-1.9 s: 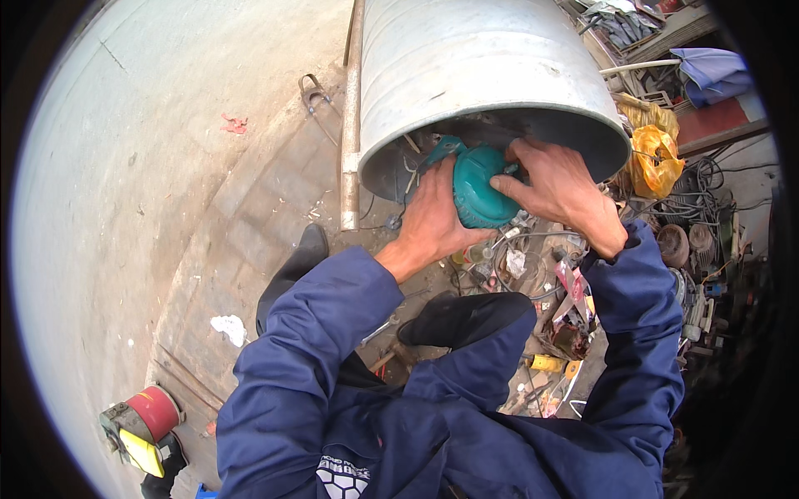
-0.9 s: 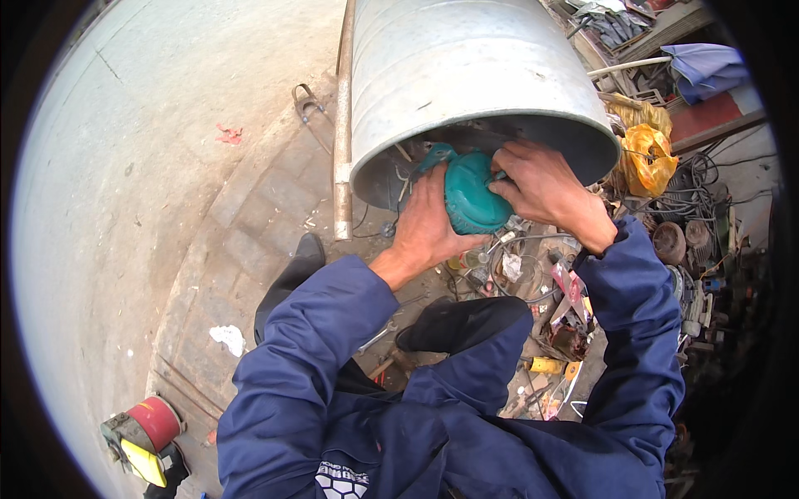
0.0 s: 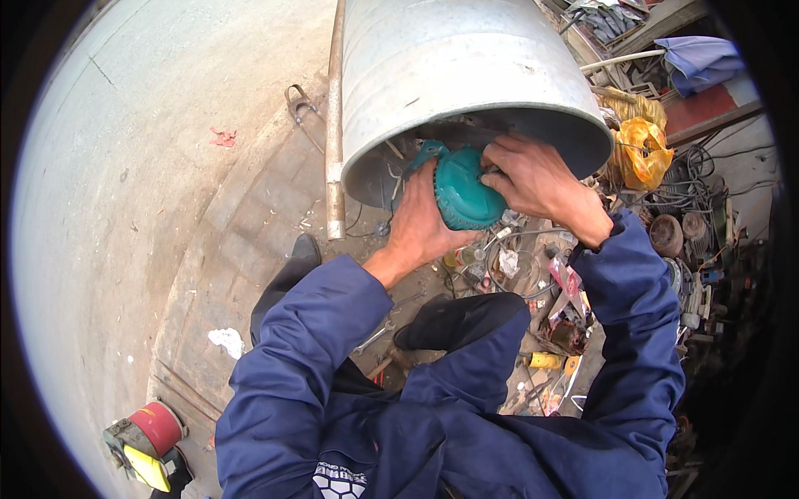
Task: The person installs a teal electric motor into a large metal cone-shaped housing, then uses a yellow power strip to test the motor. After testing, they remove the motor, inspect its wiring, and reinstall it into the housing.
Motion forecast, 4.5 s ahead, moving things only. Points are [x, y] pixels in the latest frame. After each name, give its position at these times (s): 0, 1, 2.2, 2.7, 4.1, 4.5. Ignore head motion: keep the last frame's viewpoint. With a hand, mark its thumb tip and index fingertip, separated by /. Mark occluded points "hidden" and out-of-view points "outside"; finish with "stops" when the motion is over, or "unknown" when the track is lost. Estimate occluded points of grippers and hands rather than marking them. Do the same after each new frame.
teal electric motor: [467, 188] [465, 189] [451, 194] [451, 197] [501, 178] [503, 177]
left hand: [473, 232]/[432, 157] [469, 234]/[433, 159] [461, 239]/[430, 167] [468, 241]/[425, 180] [409, 230]/[382, 207] [409, 216]/[392, 206]
right hand: [480, 179]/[491, 160] [473, 173]/[493, 166] [451, 246]/[486, 202] [446, 254]/[484, 196] [553, 179]/[523, 165] [554, 177]/[523, 166]

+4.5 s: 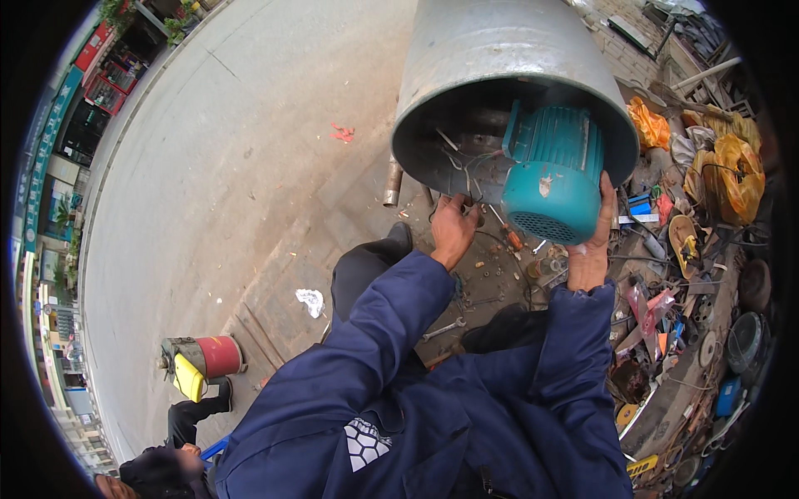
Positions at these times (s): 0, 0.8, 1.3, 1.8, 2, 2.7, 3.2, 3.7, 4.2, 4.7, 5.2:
teal electric motor: [553, 172] [554, 169] [550, 166] [546, 162] [545, 161] [535, 147] [535, 147] [525, 144] [510, 142] [512, 140] [506, 136]
black cylindrical capacitor: [472, 212] [476, 185] hidden hidden hidden hidden hidden hidden hidden hidden hidden
left hand: [478, 209]/[465, 199] [441, 164]/[446, 171] [473, 108]/[466, 101] [476, 130]/[469, 113] [488, 164]/[494, 143] [482, 120]/[478, 106] [475, 140]/[472, 124] [459, 141]/[453, 128] [487, 159]/[471, 137] [485, 161]/[469, 136] [462, 148]/[452, 130]
right hand: [606, 174]/[574, 162] [605, 173]/[573, 162] [601, 169]/[566, 156] [596, 165]/[560, 153] [597, 163]/[561, 151] [583, 138]/[554, 132] [582, 135]/[554, 130] [560, 103]/[550, 104] [517, 93]/[526, 90] [557, 107]/[559, 107] [544, 145]/[523, 144]

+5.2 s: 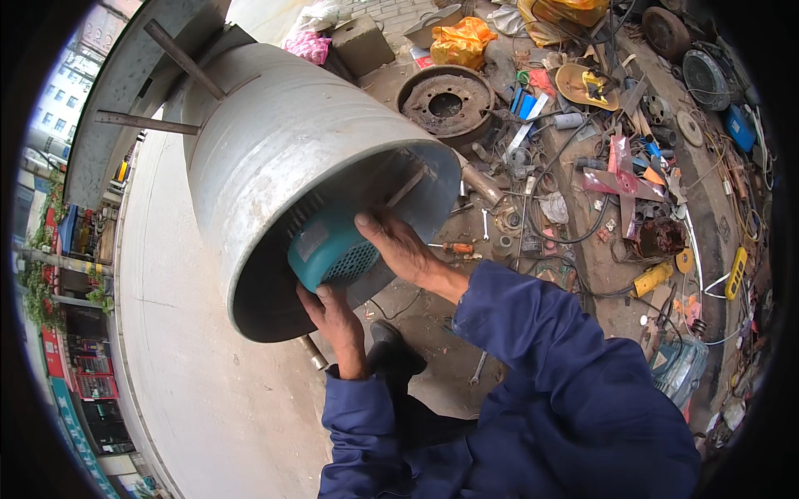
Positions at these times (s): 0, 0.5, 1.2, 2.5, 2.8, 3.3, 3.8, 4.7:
teal electric motor: [332, 242] [328, 246] [337, 241] [342, 229] stops
black power cord with plug: [397, 314] [397, 314] [397, 314] [384, 288] [368, 281] [402, 301] [411, 302] [426, 289]
left hand: [316, 288]/[306, 266] [306, 308]/[298, 277] [326, 289]/[303, 269] [387, 301]/[382, 302] [368, 292]/[366, 287] [416, 308]/[402, 308] [439, 360]/[428, 351] [389, 314]/[338, 305]
right hand: [361, 217]/[359, 219] [359, 234]/[357, 204] [377, 229]/[367, 204] [500, 292]/[500, 297] [522, 260]/[520, 269] [601, 269]/[602, 276] [531, 288]/[533, 280] [521, 289]/[524, 282]

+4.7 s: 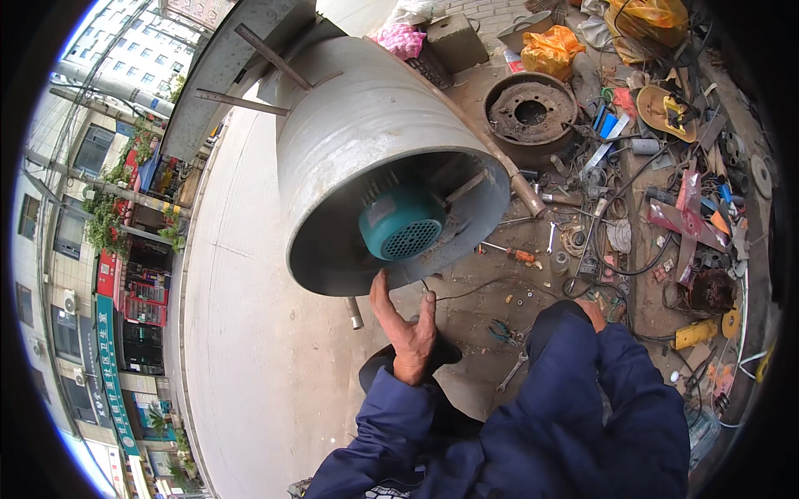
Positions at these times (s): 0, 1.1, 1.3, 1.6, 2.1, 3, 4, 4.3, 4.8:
yellow power strip: hidden hidden hidden hidden hidden [690, 183] [562, 254] [565, 257] [556, 260]
black power cord with plug: [481, 287] [480, 291] [514, 342] [523, 335] [526, 324] [479, 328] [428, 325] [445, 313] [431, 321]
left hand: [427, 295]/[384, 276] [403, 256]/[389, 206] [399, 241]/[392, 200] [397, 233]/[388, 194] [405, 240]/[401, 241] [420, 237]/[417, 221] [522, 289]/[514, 273] [533, 287]/[528, 281] [533, 283]/[521, 286]
right hand: [570, 309]/[575, 303] [372, 251]/[383, 245] [554, 241]/[553, 222] unknown

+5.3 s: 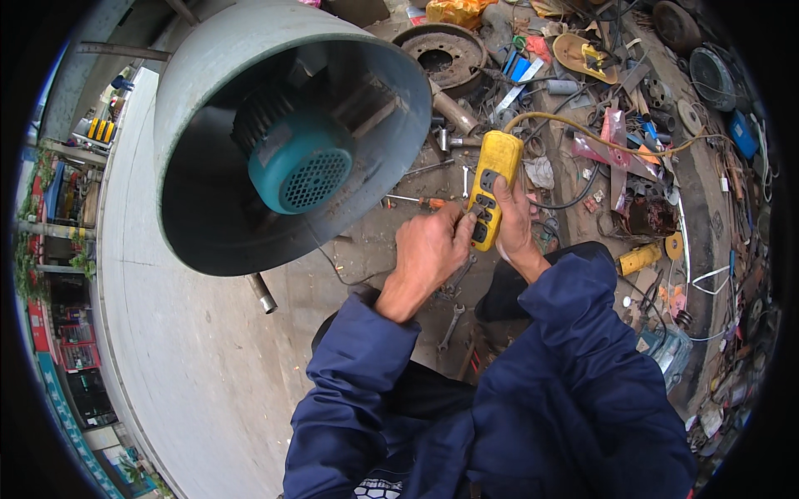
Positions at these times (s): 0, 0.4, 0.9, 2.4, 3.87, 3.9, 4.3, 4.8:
yellow power strip: [493, 190] [492, 190] [486, 189] [455, 180] [473, 217] [470, 218] [399, 174] [395, 147]
black power cord with plug: [353, 283] [342, 287] [352, 284] [398, 264] [426, 237] [425, 237] [428, 270] [421, 245]
left hand: [471, 217]/[459, 221] [477, 211]/[461, 216] [479, 207]/[464, 213] [506, 186]/[504, 185] [277, 263]/[281, 262] [279, 257]/[284, 257] [298, 231]/[307, 232] [283, 233]/[304, 230]
right hand: [502, 177]/[483, 174] [498, 181]/[483, 176] [484, 188]/[484, 177] [511, 182]/[511, 151] [529, 171]/[526, 145] [531, 170]/[529, 143] [504, 89]/[507, 52] [497, 70]/[485, 41]

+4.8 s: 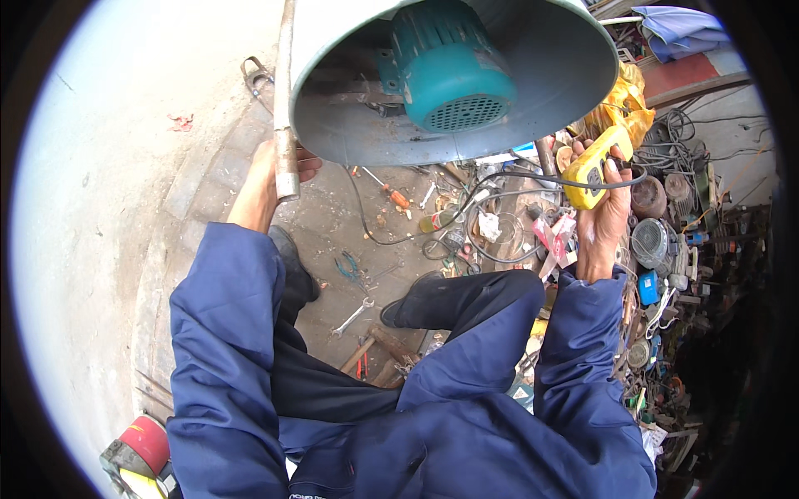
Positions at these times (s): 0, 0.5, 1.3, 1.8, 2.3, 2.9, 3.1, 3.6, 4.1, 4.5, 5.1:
yellow power strip: [595, 167] [579, 157] [570, 154] stops
black power cord with plug: [443, 226] [423, 218] [424, 207] stops
left hand: [288, 124]/[305, 139] [296, 122]/[306, 123] stops
right hand: [610, 165]/[611, 146] [584, 154]/[589, 144] [577, 150]/[582, 141] stops

